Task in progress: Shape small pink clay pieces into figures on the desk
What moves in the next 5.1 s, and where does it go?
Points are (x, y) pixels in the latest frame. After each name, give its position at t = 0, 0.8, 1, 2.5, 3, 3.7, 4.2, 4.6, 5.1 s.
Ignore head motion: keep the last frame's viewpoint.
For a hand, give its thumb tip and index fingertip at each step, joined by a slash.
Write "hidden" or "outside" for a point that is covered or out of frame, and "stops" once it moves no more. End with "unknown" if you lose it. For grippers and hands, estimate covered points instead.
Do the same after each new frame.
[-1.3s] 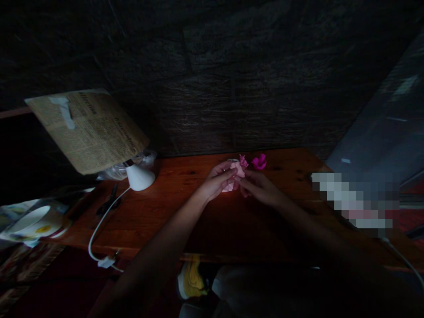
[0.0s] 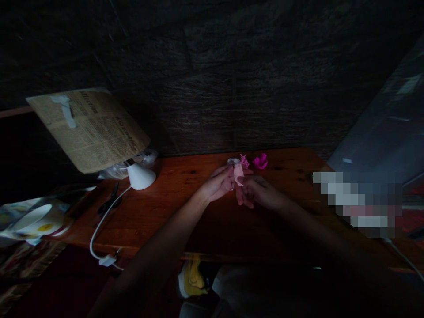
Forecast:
light pink clay piece: (238, 174) (238, 171) (240, 172) (238, 174) (240, 175) (236, 183) (236, 173) stops
left hand: (235, 167)/(244, 170) (241, 166)/(243, 171) (242, 167)/(244, 169) (240, 169)/(243, 171) (241, 164)/(247, 166) (239, 167)/(244, 170) (233, 159)/(243, 161) (240, 166)/(251, 168) (238, 164)/(252, 169)
right hand: (234, 179)/(239, 196) (235, 175)/(237, 196) (236, 173)/(238, 192) (231, 180)/(235, 193) (236, 180)/(242, 196) (234, 177)/(235, 197) (239, 172)/(233, 179) (233, 180)/(233, 185) (233, 179)/(231, 184)

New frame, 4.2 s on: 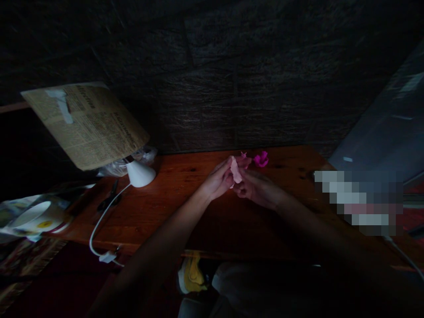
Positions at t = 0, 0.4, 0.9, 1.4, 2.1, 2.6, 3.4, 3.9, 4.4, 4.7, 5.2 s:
light pink clay piece: (236, 170) (237, 170) (235, 171) (235, 174) (236, 168) (236, 168) (238, 168) (284, 212) (275, 209) (270, 208) hidden
left hand: (233, 156)/(243, 159) (240, 164)/(251, 165) (239, 161)/(252, 166) (238, 161)/(244, 163) (238, 160)/(241, 159) (239, 163)/(242, 163) (240, 163)/(245, 159) (226, 152)/(234, 157) stops
right hand: (239, 170)/(233, 177) (233, 177)/(233, 182) (233, 176)/(231, 182) (234, 172)/(232, 185) (237, 170)/(235, 177) (233, 175)/(235, 189) (240, 167)/(236, 174) (282, 220)/(271, 214) (261, 218)/(254, 198) (259, 210)/(264, 184) (260, 220)/(240, 200)

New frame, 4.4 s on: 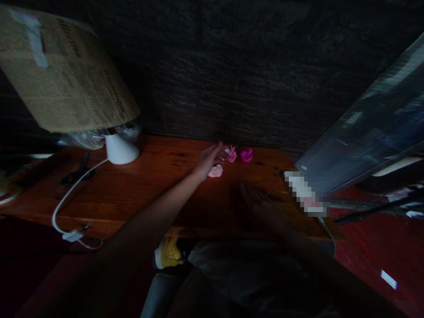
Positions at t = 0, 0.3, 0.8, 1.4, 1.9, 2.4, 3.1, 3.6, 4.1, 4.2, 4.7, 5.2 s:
left hand: (222, 140)/(228, 149) (223, 139)/(230, 149) (223, 139)/(230, 149) (222, 139)/(232, 151) (216, 136)/(228, 150) (214, 136)/(227, 149) (216, 136)/(227, 149) (214, 135)/(229, 149) stops
right hand: (242, 203)/(238, 186) (240, 197)/(248, 176) (241, 204)/(227, 187) (231, 205)/(233, 185) (230, 191)/(235, 173) (232, 203)/(239, 180) unknown

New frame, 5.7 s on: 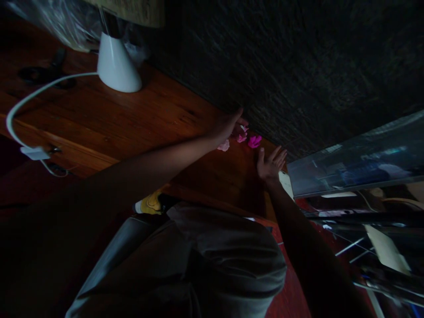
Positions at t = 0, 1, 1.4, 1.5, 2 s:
right hand: (260, 151)/(279, 148) (271, 139)/(285, 136) (261, 154)/(273, 147) (254, 167)/(260, 156) (255, 180)/(261, 171)

